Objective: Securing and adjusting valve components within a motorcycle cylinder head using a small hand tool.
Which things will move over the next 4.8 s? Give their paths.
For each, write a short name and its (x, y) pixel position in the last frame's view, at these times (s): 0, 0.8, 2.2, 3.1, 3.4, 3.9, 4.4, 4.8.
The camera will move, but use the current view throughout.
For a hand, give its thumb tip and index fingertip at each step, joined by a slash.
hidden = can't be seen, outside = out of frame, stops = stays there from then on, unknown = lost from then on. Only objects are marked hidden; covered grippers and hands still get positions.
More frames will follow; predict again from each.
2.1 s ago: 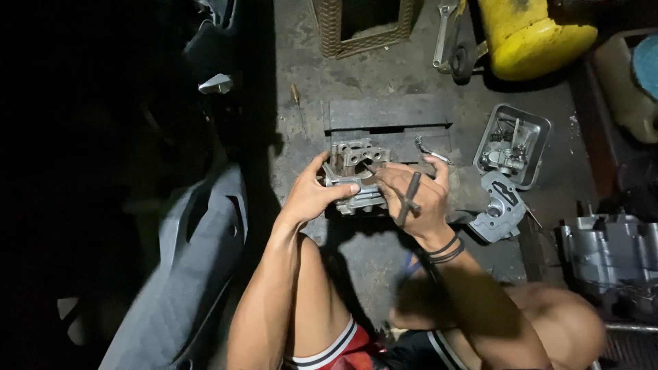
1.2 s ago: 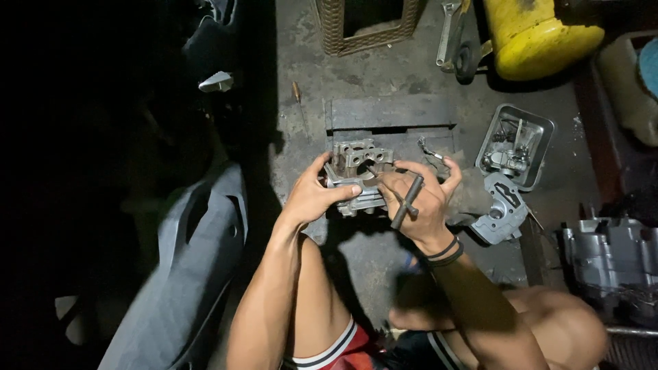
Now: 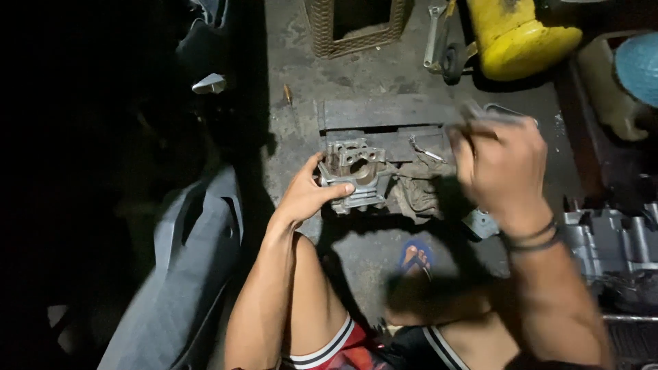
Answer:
metal motorcycle cylinder head: (355, 176) (358, 183) (377, 180) stops
T-handle socket wrench: (475, 125) (431, 145) stops
small silver offset wrench: (427, 152) (424, 154) (437, 142) (408, 181) (404, 184) (430, 175) (419, 177) (419, 175)
left hand: (346, 191)/(325, 156) (355, 200)/(328, 159) (379, 213)/(350, 165) stops
right hand: (455, 132)/(460, 130) (436, 143)/(444, 136) (453, 152)/(451, 142) (408, 185)/(412, 188) (409, 187)/(410, 188) (450, 181)/(447, 174) (439, 180)/(439, 177) (432, 179)/(430, 178)

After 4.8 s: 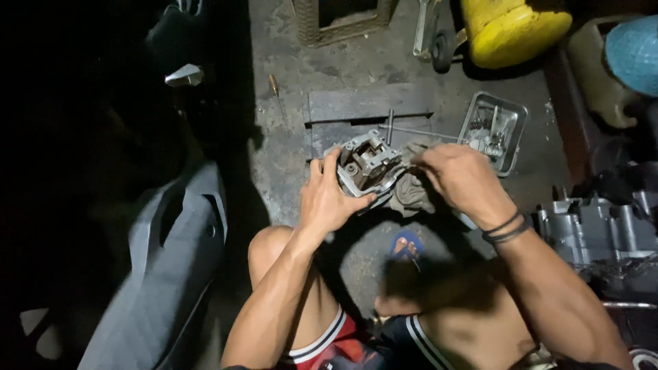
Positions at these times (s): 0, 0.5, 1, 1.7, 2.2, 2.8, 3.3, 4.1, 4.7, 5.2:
small silver offset wrench: (409, 164) (405, 169) (407, 168) (400, 177) (397, 184) (405, 181) (403, 180) (418, 149) (406, 144) (400, 140)
left hand: (372, 200)/(339, 152) (372, 204)/(343, 155) (370, 207)/(341, 155) (367, 210)/(344, 155) (366, 213)/(343, 157) (368, 214)/(348, 157) (367, 211)/(343, 156) (366, 194)/(330, 150) (363, 183)/(328, 148) (359, 173)/(324, 145)
right hand: (422, 168)/(421, 167) (419, 176)/(414, 169) (420, 168)/(421, 168) (412, 181)/(412, 182) (408, 190)/(405, 190) (423, 186)/(418, 185) (415, 186)/(415, 184) (429, 148)/(431, 130) (418, 133)/(416, 127) (413, 130)/(412, 122)

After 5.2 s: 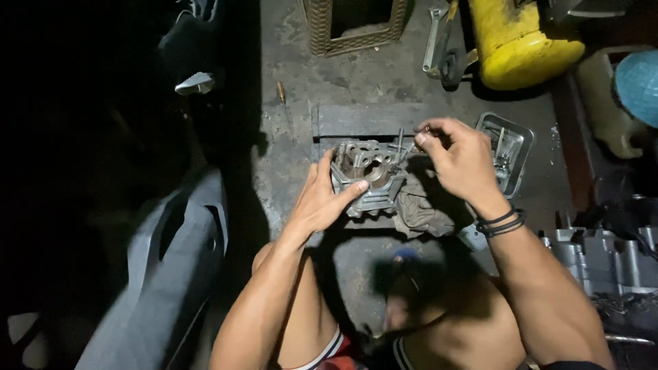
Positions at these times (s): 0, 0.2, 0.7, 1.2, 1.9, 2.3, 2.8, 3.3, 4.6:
small silver offset wrench: (409, 150) (402, 150) (395, 153) (406, 156) (383, 166) (384, 165) (375, 170) (378, 168) (374, 165)
right hand: (423, 141)/(422, 133) (411, 141)/(409, 134) (403, 147)/(400, 137) (421, 149)/(420, 141) (387, 168)/(386, 161) (387, 164)/(386, 155) (381, 175)/(380, 169) (387, 171)/(391, 169) (383, 166)/(382, 160)

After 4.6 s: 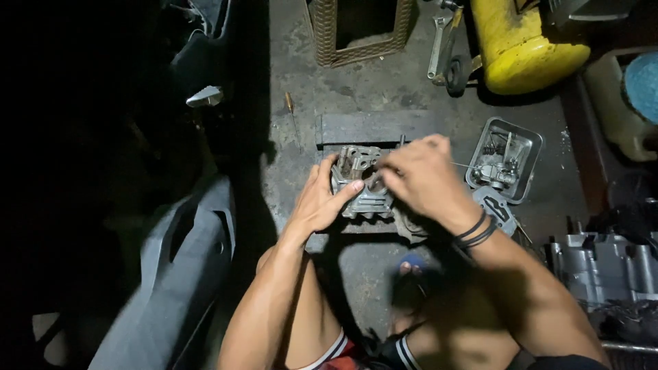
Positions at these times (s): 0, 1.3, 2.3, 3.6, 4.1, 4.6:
small silver offset wrench: (376, 172) (381, 171) (383, 166) (379, 168) (370, 184) (429, 183)
left hand: (360, 184)/(337, 157) (365, 189)/(340, 158) (367, 192)/(341, 159) stops
right hand: (384, 173)/(383, 167) (394, 167)/(397, 163) (397, 160)/(401, 157) (399, 167)/(402, 160) (383, 180)/(387, 178) (445, 182)/(445, 180)

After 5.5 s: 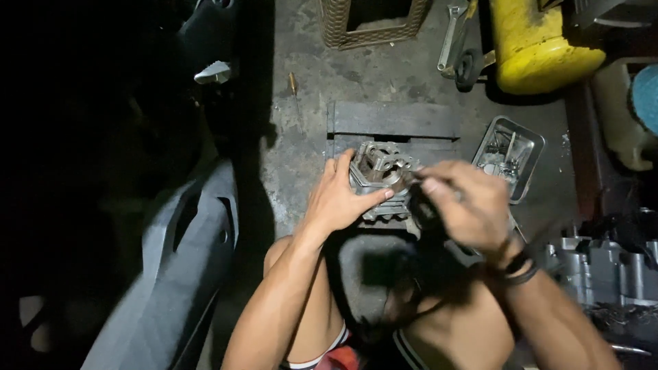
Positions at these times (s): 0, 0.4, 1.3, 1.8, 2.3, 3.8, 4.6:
T-handle socket wrench: (463, 199) (439, 218) (432, 216) (432, 213) stops
right hand: (478, 149)/(481, 153) (425, 176)/(427, 180) (399, 190)/(397, 195) (397, 191)/(397, 195) (402, 187)/(398, 193) (399, 192)/(397, 195) (398, 194)/(394, 196)

